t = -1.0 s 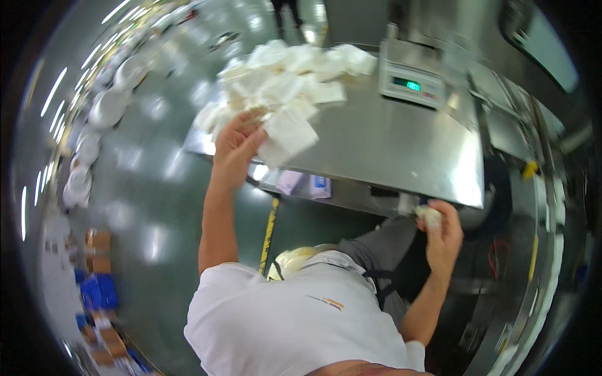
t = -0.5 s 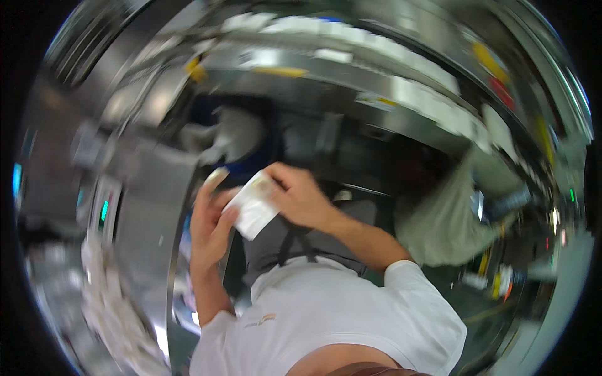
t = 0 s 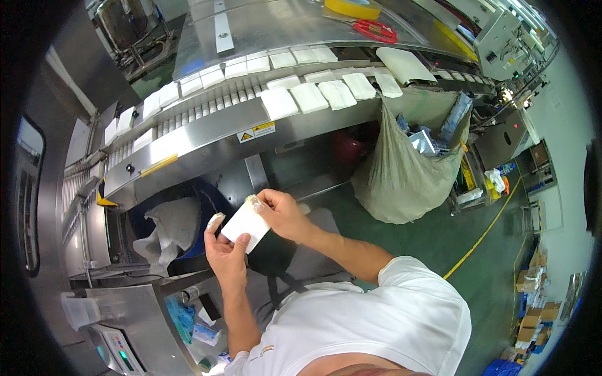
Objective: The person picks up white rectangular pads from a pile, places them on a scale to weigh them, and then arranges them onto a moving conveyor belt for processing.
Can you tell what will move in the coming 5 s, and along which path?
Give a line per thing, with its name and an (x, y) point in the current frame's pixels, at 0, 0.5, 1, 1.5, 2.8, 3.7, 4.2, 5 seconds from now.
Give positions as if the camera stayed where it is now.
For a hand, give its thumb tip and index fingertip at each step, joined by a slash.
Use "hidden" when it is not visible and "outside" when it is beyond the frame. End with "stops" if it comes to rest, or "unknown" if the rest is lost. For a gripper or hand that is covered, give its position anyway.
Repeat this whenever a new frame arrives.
white folded rectangular pad: (245, 226) (233, 185) (253, 114) hidden (249, 112) stops
white folded rectangular pad: hidden hidden hidden hidden outside (247, 252) (268, 228) (267, 213)
left hand: (248, 234)/(223, 216) (234, 192)/(211, 169) (247, 101)/(244, 88) (235, 111)/(231, 108) outside (253, 264)/(240, 244) (264, 233)/(262, 221) (263, 220)/(259, 207)
right hand: (253, 203)/(253, 207) (248, 181)/(246, 176) (263, 139)/(256, 140) (261, 191)/(255, 189) (202, 291)/(198, 290) (254, 242)/(247, 229) (275, 217)/(271, 208) (271, 194)/(270, 196)

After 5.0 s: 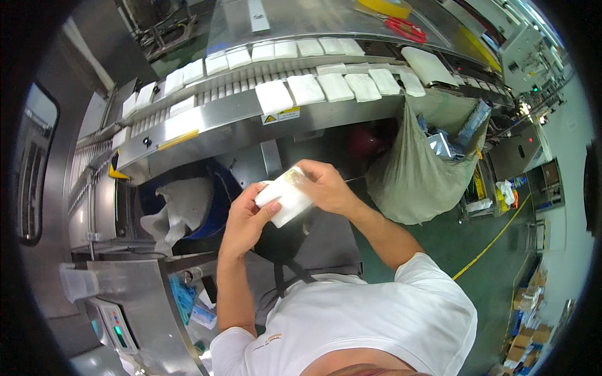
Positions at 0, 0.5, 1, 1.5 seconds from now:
white folded rectangular pad: (285, 196) (259, 141) (243, 54) hidden
left hand: (281, 203)/(278, 190) (247, 143)/(240, 129) (162, 124)/(159, 125) (248, 235)/(239, 228)
right hand: (291, 178)/(289, 180) (270, 131)/(265, 130) (234, 70)/(244, 73) (201, 99)/(214, 98)

